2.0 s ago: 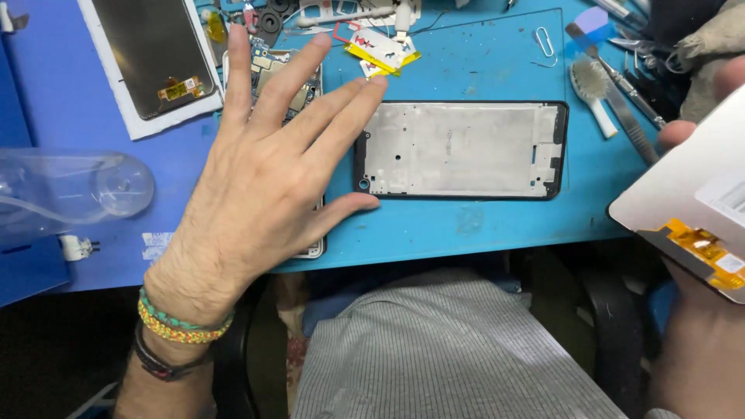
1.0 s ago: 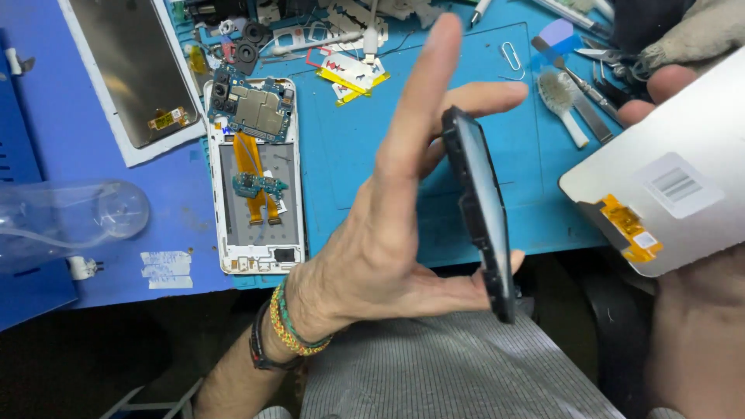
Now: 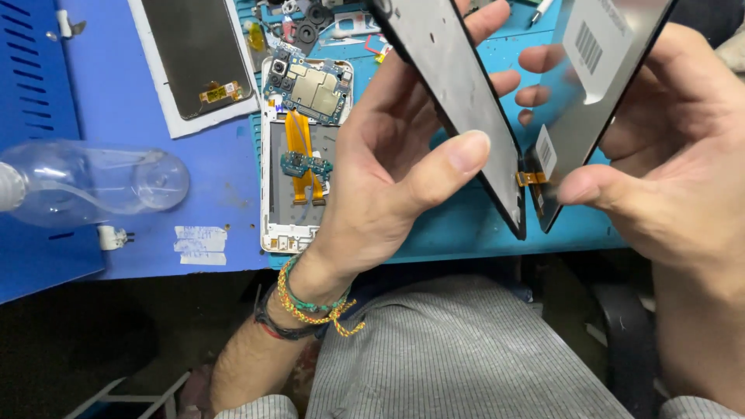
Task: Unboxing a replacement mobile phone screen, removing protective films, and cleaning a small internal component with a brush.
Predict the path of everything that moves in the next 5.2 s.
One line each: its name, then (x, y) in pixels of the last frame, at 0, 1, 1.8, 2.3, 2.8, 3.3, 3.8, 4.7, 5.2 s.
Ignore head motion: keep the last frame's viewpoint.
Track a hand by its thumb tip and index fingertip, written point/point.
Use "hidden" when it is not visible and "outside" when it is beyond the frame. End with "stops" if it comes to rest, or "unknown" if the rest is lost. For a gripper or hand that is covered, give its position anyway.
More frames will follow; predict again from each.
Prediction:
black phone mid-frame with battery: (460, 93) (496, 111) (518, 103) (517, 103) (521, 102) (491, 106) (475, 117) (467, 140) (462, 134)
replacement phone screen: (588, 87) (583, 96) (580, 87) (601, 84) (585, 85) (513, 105) (485, 116) (472, 131) (466, 125)
left hand: (481, 144)/(465, 12) (508, 141)/(478, 3) (528, 163)/(490, 3) (528, 154)/outside (534, 162)/(488, 1) (513, 181)/(485, 42) (513, 189)/(499, 64) (437, 169)/(476, 58) (431, 192)/(468, 84)
right hand: (572, 194)/(591, 38) (565, 201)/(591, 42) (566, 200)/(589, 45) (581, 203)/(604, 26) (561, 211)/(595, 47) (510, 228)/(525, 74) (508, 248)/(528, 85) (533, 393)/(484, 150) (521, 378)/(478, 142)

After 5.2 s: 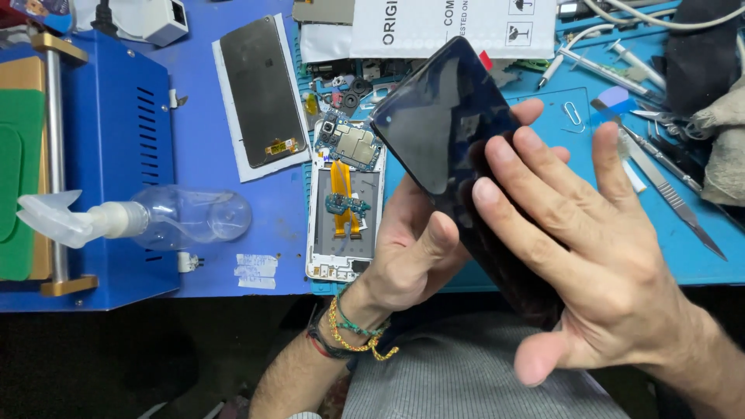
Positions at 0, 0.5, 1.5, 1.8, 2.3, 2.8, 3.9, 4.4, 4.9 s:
black phone mid-frame with battery: (475, 180) (444, 165) (523, 136) (525, 190) (518, 225) (570, 177) (503, 222) stops
replacement phone screen: (475, 175) (443, 166) hidden hidden hidden hidden hidden hidden hidden
left hand: (448, 226)/(478, 142) (383, 176)/(441, 155) (442, 210)/(424, 150) (324, 200)/(294, 146) (449, 244)/(426, 172) (371, 200)/(344, 158) (496, 274)/(481, 184) (494, 269)/(484, 184) (542, 259)/(511, 180)
right hand: (525, 384)/(488, 187) (582, 308)/(651, 256) (603, 161)/(591, 120) (573, 177)/(552, 152) (537, 203)/(517, 185) (618, 166)/(585, 131) (526, 203)/(516, 176) (701, 152)/(684, 142) unknown

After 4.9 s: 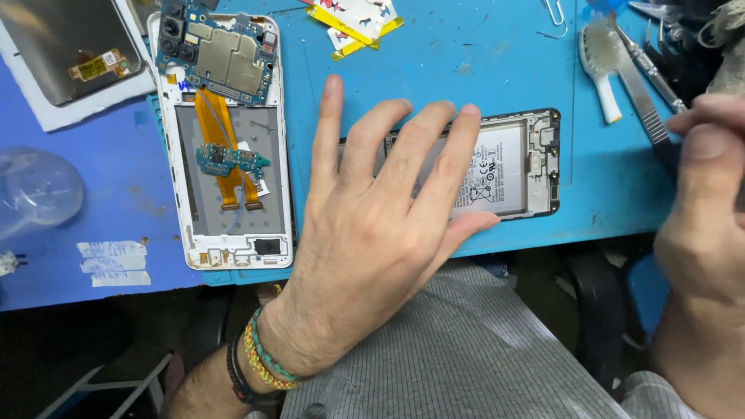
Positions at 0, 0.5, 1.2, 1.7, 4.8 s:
left hand: (499, 221)/(466, 117) (515, 209)/(468, 113) (412, 396)/(436, 381) outside/(458, 413) (432, 234)/(431, 176)

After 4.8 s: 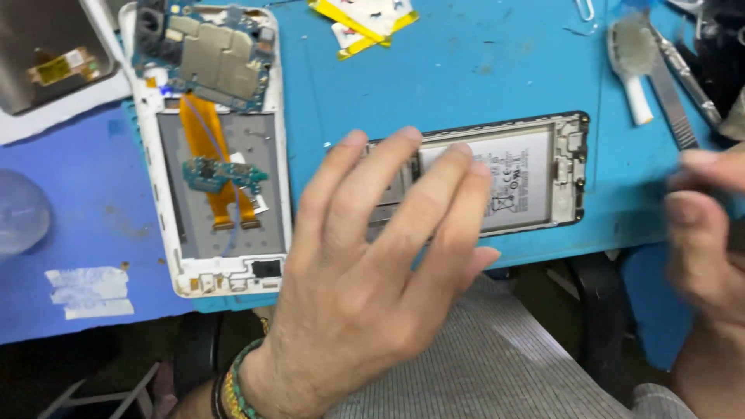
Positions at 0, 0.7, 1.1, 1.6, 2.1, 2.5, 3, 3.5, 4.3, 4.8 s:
left hand: (497, 253)/(483, 181) (595, 214)/(543, 113) (540, 218)/(537, 116) (528, 245)/(528, 115) (517, 250)/(524, 115) (513, 256)/(516, 116) stops
right hand: (670, 197)/(661, 165) (587, 208)/(569, 180) (585, 217)/(565, 184) (587, 212)/(574, 182) (603, 195)/(591, 178) (609, 200)/(598, 178) (588, 210)/(572, 185) (600, 203)/(582, 182) (605, 191)/(593, 170) (602, 198)/(588, 174)

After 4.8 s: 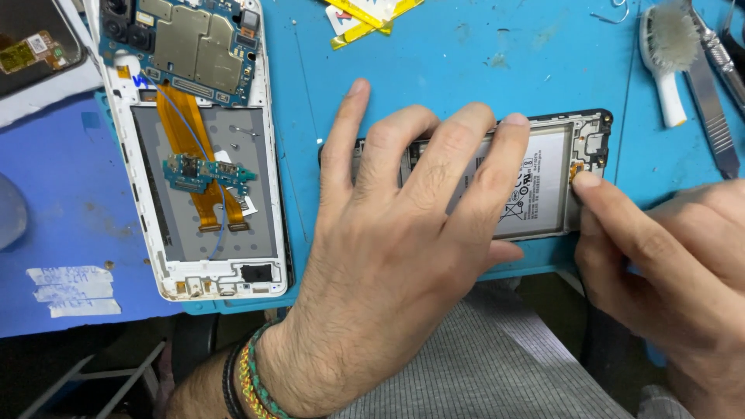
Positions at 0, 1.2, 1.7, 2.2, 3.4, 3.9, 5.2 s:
black phone mid-frame with battery: (471, 183) (471, 183) (471, 183) (471, 183) (471, 183) (471, 183) (473, 203)
left hand: (503, 265)/(512, 121) (495, 238)/(497, 122) (441, 159)/(454, 158) (443, 158)/(453, 154) (480, 235)/(454, 132) (487, 231)/(451, 85) (459, 160)/(474, 188)

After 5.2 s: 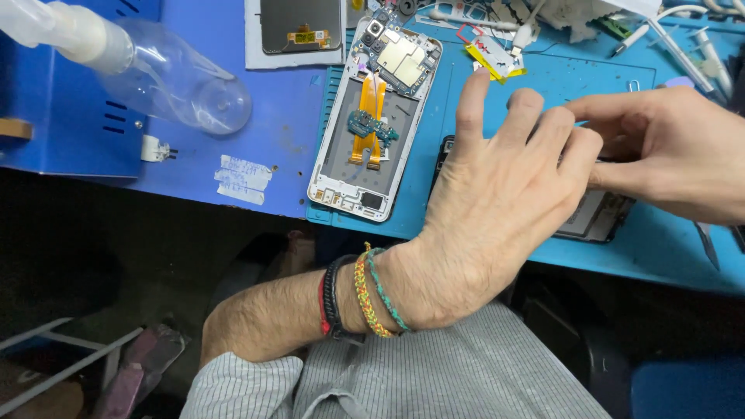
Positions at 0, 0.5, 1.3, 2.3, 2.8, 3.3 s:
black phone mid-frame with battery: (541, 190) (587, 75) (557, 123) hidden hidden outside
white screen box printed ORIGINAL COMBO: (605, 5) (605, 5) (605, 5) (605, 5) outside outside
left hand: (548, 148)/(556, 160) (500, 171)/(473, 68) (536, 153)/(535, 122) (444, 40)/(478, 16) outside outside
right hand: (562, 171)/(538, 142) (637, 85)/(635, 34) (613, 122)/(608, 77) unknown

